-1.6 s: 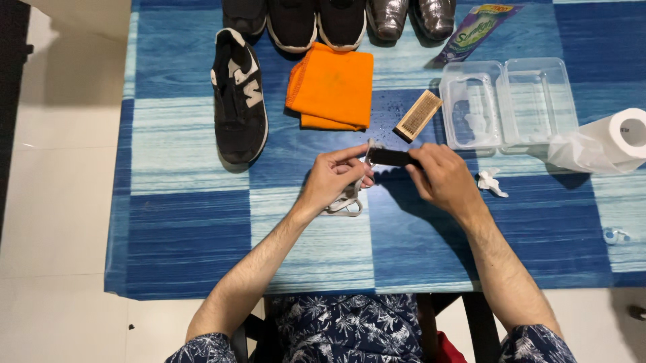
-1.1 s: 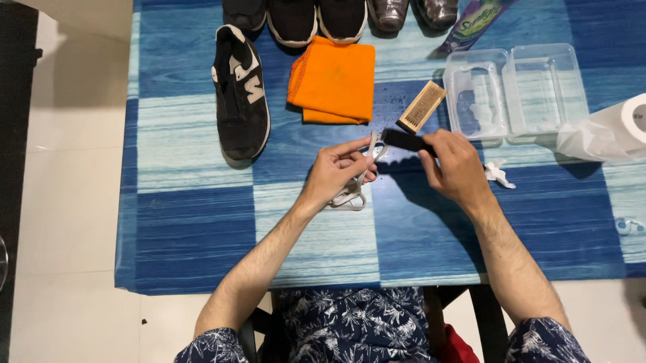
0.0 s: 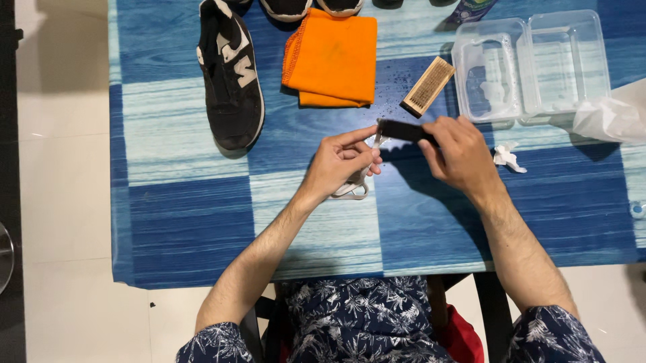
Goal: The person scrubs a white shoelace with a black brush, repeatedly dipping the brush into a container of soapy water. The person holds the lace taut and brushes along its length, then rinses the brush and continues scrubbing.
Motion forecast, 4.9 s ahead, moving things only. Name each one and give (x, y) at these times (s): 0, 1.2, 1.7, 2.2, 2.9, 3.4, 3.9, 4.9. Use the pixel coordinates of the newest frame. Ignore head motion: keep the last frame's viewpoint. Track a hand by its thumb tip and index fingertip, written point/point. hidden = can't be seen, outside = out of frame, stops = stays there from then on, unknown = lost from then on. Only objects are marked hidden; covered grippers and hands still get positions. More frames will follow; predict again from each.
black brush: (410, 132) (415, 130) (405, 139) (408, 141) (410, 130) (420, 120) (425, 116) (440, 107)
left hand: (377, 155)/(378, 128) (376, 154)/(378, 127) (378, 159)/(380, 126) (379, 158)/(380, 128) (377, 157)/(378, 131) (365, 139)/(370, 140) (370, 141)/(377, 134) (356, 129)/(367, 116)
right hand: (421, 139)/(424, 128) (428, 138)/(429, 127) (418, 144)/(419, 134) (422, 147)/(422, 136) (423, 138)/(426, 127) (429, 129)/(434, 121) (437, 127)/(439, 119) (453, 121)/(454, 121)

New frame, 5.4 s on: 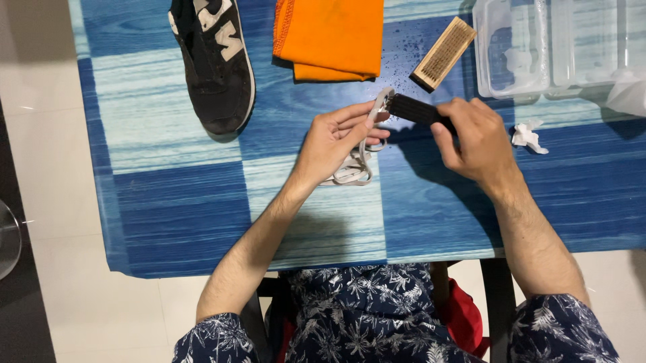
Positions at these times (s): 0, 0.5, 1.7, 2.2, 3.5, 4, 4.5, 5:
black brush: (421, 113) (413, 120) (423, 103) (419, 112) (423, 113) (414, 122) (419, 109) (411, 125)
left hand: (372, 124)/(380, 102) (376, 130)/(384, 107) (379, 128)/(386, 106) (380, 131)/(386, 103) (376, 129)/(382, 105) (375, 133)/(378, 108) (384, 137)/(385, 105) (379, 139)/(380, 108)
right hand: (434, 122)/(435, 114) (427, 128)/(428, 115) (436, 115)/(439, 102) (432, 122)/(434, 109) (433, 126)/(438, 109) (427, 130)/(430, 117) (430, 122)/(434, 107) (425, 133)/(427, 120)

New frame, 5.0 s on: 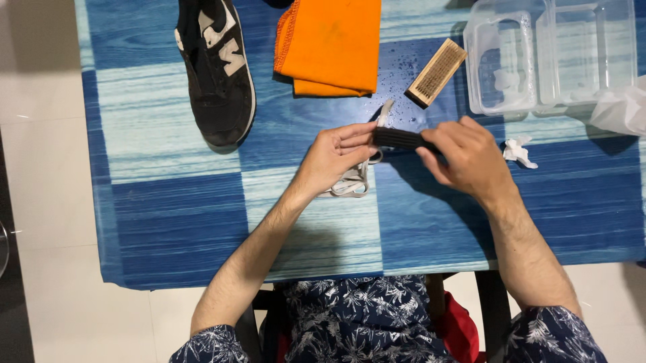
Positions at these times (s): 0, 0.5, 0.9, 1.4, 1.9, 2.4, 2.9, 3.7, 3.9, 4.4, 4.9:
black brush: (407, 139) (413, 124) (416, 123) (403, 134) (408, 123) (415, 125) (410, 125) (412, 132) (410, 123) (415, 126) (403, 136)
right hand: (420, 147)/(422, 135) (426, 135)/(428, 122) (428, 136)/(432, 122) (416, 144)/(419, 131) (418, 136)/(424, 125) (426, 135)/(430, 123) (422, 136)/(427, 125) (424, 142)/(430, 130) (420, 136)/(426, 122) (426, 138)/(432, 123) (415, 144)/(419, 131)

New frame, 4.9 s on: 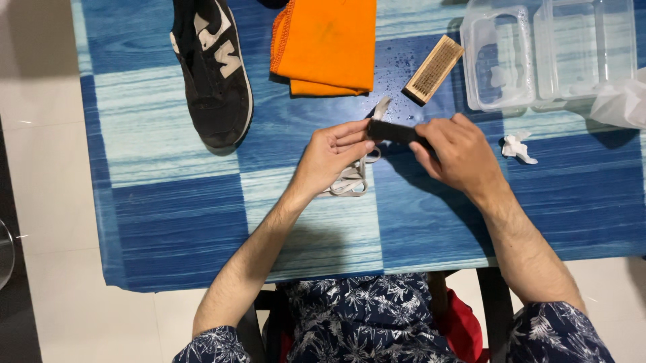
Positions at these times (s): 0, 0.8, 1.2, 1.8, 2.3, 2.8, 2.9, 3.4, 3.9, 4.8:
black brush: (400, 134) (404, 125) (410, 121) (406, 122) (404, 134) (404, 124) (413, 116) (420, 115) (426, 110) (411, 134)
right hand: (413, 142)/(417, 129) (417, 135)/(421, 122) (421, 135)/(426, 120) (416, 133)/(422, 119) (417, 143)/(421, 131) (417, 134)/(421, 122) (421, 131)/(428, 116) (432, 130)/(435, 116) (436, 124)/(440, 112) (422, 142)/(428, 134)

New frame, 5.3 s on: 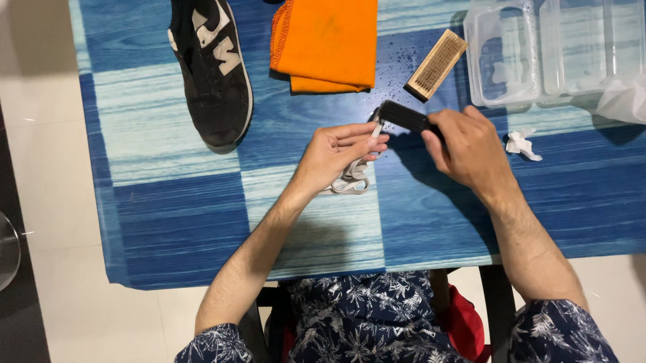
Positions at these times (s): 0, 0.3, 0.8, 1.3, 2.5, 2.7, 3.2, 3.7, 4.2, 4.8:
black brush: (412, 119) (409, 121) (413, 123) (404, 128) (414, 120) (420, 123) (409, 130) (425, 108) (420, 113) (415, 119)
left hand: (377, 144)/(380, 123) (376, 141)/(377, 119) (372, 136)/(374, 110) (372, 138)/(374, 111) (381, 145)/(383, 116) (376, 143)/(379, 113) (377, 143)/(379, 114) (380, 143)/(382, 118) (379, 146)/(383, 121) (381, 150)/(385, 124)
right hand: (424, 132)/(428, 120) (421, 132)/(425, 121) (424, 136)/(429, 123) (417, 138)/(421, 126) (426, 132)/(430, 120) (435, 136)/(437, 124) (423, 140)/(428, 128) (437, 125)/(442, 111) (432, 128)/(438, 114) (426, 131)/(432, 121)

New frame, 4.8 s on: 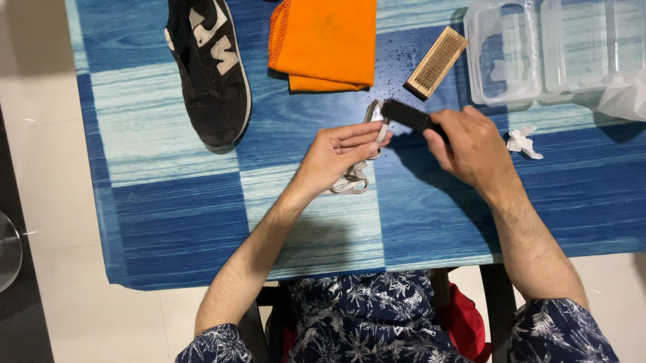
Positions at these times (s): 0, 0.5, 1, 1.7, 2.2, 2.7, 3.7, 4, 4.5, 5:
black brush: (414, 118) (418, 112) (424, 110) (415, 117) (409, 123) (418, 112) (411, 118) (408, 119) (396, 134) (410, 118)
left hand: (381, 149)/(384, 123) (384, 149)/(387, 124) (377, 145)/(381, 118) (374, 143)/(378, 114) (379, 148)/(380, 120) (368, 140)/(373, 135) (369, 137)/(375, 114) stops
right hand: (426, 130)/(431, 120) (431, 126)/(435, 116) (437, 127)/(440, 115) (425, 132)/(431, 119) (422, 137)/(426, 125) (432, 126)/(436, 120) (419, 133)/(428, 121) (416, 134)/(426, 121) (407, 142)/(414, 132) (417, 134)/(428, 121)

